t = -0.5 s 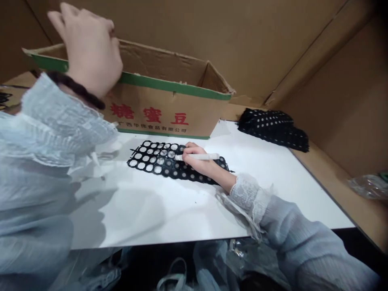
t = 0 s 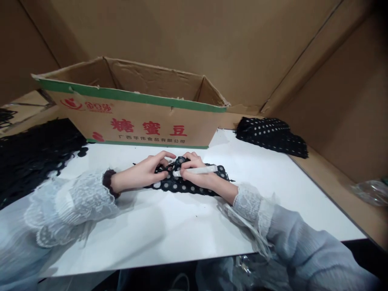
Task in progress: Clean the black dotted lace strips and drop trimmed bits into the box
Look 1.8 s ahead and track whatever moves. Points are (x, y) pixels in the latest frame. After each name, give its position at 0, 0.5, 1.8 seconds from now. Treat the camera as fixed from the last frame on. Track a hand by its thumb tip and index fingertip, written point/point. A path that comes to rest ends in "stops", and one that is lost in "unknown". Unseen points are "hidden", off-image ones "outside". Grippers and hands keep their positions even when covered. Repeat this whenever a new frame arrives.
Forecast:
left hand: (169, 172)/(178, 158) (171, 168)/(173, 158) (171, 171)/(169, 161)

